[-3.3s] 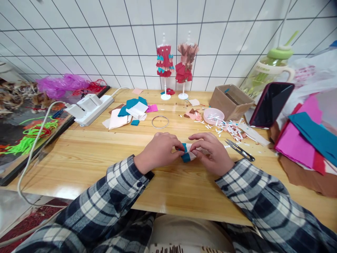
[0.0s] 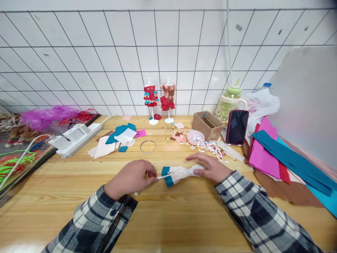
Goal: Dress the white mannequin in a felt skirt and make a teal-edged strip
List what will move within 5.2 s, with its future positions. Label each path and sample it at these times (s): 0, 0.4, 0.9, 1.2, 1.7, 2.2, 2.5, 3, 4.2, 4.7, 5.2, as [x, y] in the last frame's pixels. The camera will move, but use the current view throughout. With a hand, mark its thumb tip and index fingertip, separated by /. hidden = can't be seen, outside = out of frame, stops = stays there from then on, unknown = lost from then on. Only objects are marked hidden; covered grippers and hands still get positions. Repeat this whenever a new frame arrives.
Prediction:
thin roll of tape: [148, 146] [148, 146] [148, 146] [148, 145] [159, 151] [162, 159] [162, 159] [162, 160] [137, 150] stops
left hand: [159, 178]/[156, 177] [129, 148]/[123, 147] [133, 151]/[130, 149] [150, 150]/[147, 150] [159, 165]/[156, 167] [166, 173]/[172, 167] [167, 173]/[173, 167] [169, 170]/[172, 166] [141, 152]/[139, 150] [170, 169]/[171, 171] [169, 167]/[174, 168]
right hand: [194, 170]/[189, 159] [192, 177]/[184, 164] [204, 152]/[204, 152] [207, 148]/[206, 149] [181, 168]/[182, 151] [173, 166]/[173, 158] [172, 170]/[172, 161] [174, 166]/[175, 162] [186, 154]/[185, 155] [174, 167]/[174, 169] [175, 170]/[172, 167]

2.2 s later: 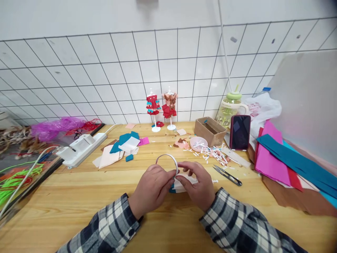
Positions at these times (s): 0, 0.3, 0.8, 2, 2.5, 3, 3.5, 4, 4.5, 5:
thin roll of tape: [166, 167] [167, 167] [167, 169] [141, 158] stops
left hand: [171, 181]/[177, 176] [172, 182]/[178, 175] [174, 179]/[177, 174] [145, 160]/[143, 158] [175, 178]/[176, 180] [174, 175]/[179, 176] [177, 176]/[178, 179] [171, 175]/[175, 175] [174, 178]/[173, 181] [174, 180]/[173, 184]
right hand: [178, 175]/[178, 166] [177, 178]/[177, 169] [179, 175]/[180, 170] [191, 162]/[189, 163] [179, 176]/[179, 177] [180, 179]/[177, 175] [180, 174]/[177, 176] [178, 181]/[170, 176] [178, 179]/[176, 177] [179, 183]/[177, 182]

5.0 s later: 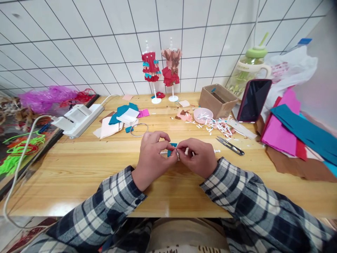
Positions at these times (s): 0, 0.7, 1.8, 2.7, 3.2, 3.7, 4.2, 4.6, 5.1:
white mannequin with teal-edged skirt: [178, 152] [178, 152] [178, 152] [178, 152] [179, 153] [180, 153] [182, 153] [183, 152] [185, 149]
left hand: [174, 149]/[173, 152] [175, 148]/[177, 150] [175, 152]/[179, 151] [171, 150]/[174, 147] [172, 156]/[171, 153] [173, 156]/[171, 155] [175, 156]/[173, 155] [179, 155]/[175, 153] [178, 151]/[175, 152]
right hand: [179, 151]/[177, 151] [181, 147]/[182, 148] [194, 137]/[189, 134] [184, 147]/[181, 147] [178, 163]/[173, 139] [178, 157]/[172, 137] [182, 155]/[176, 133] [184, 153]/[179, 132] [183, 152]/[179, 132]

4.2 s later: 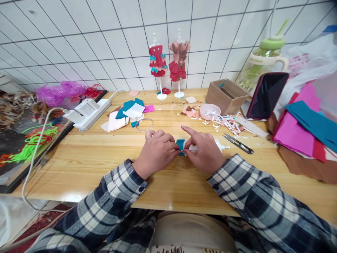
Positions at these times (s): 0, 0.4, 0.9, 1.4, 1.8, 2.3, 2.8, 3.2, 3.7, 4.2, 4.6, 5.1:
left hand: [180, 151]/[178, 150] [184, 150]/[180, 148] [183, 146]/[179, 147] [186, 148]/[182, 148] [184, 145]/[182, 146] [184, 146]/[183, 147] [184, 147]/[184, 146] [184, 146]/[184, 146] [185, 146]/[183, 146] [184, 147]/[184, 147] stops
right hand: [187, 150]/[182, 128] [189, 148]/[184, 126] [188, 147]/[185, 127] [189, 147]/[184, 127] [188, 145]/[186, 129] [187, 146]/[186, 145] [188, 146]/[187, 147] [188, 146]/[187, 147] [188, 152]/[187, 150] [189, 148]/[188, 149] stops

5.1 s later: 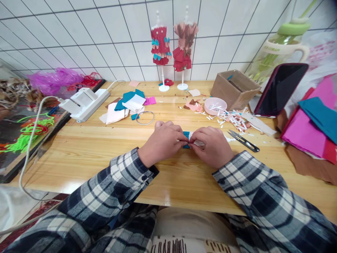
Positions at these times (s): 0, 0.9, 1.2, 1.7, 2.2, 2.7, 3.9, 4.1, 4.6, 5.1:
white mannequin with teal-edged skirt: [191, 140] [189, 137] [190, 137] [190, 136] [195, 125] [198, 88] [206, 104] [202, 99] [209, 100] [203, 95]
left hand: [186, 142]/[188, 143] [183, 143]/[183, 140] [189, 144]/[188, 139] [189, 142]/[186, 142] [172, 128]/[172, 129] [193, 119]/[194, 121] [199, 130]/[201, 134] [200, 128]/[200, 131] [200, 130]/[202, 133] [196, 125]/[197, 130]
right hand: [191, 144]/[191, 143] [197, 145]/[196, 140] [198, 143]/[196, 140] [201, 144]/[200, 136] [224, 126]/[218, 114] [211, 113]/[200, 117] [207, 122]/[205, 135] [215, 118]/[211, 129] [218, 120]/[215, 134] [216, 118]/[209, 119]

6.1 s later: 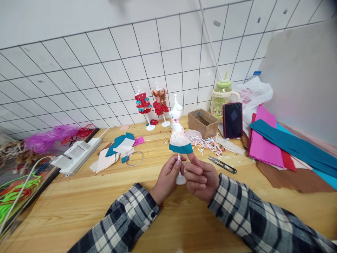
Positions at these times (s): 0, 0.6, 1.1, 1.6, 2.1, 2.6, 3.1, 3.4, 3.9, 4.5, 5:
white mannequin with teal-edged skirt: [179, 136] [171, 137] [174, 135] [180, 136] [183, 139] [188, 141] [188, 139] [190, 139] [183, 138] stops
left hand: [182, 161]/[184, 160] [181, 161]/[180, 158] [178, 159]/[177, 158] [181, 161]/[179, 159] [184, 164]/[183, 163] [186, 165]/[186, 163] [185, 164]/[185, 159] [186, 165]/[187, 161] [184, 163]/[184, 159] stops
right hand: [194, 160]/[190, 158] [187, 156]/[180, 156] [184, 156]/[178, 154] [185, 155]/[187, 158] [190, 148]/[190, 159] [189, 152]/[195, 162] [191, 152]/[195, 161] [193, 154]/[197, 163] [192, 155]/[197, 163] [188, 155]/[192, 162] [191, 152]/[193, 151]

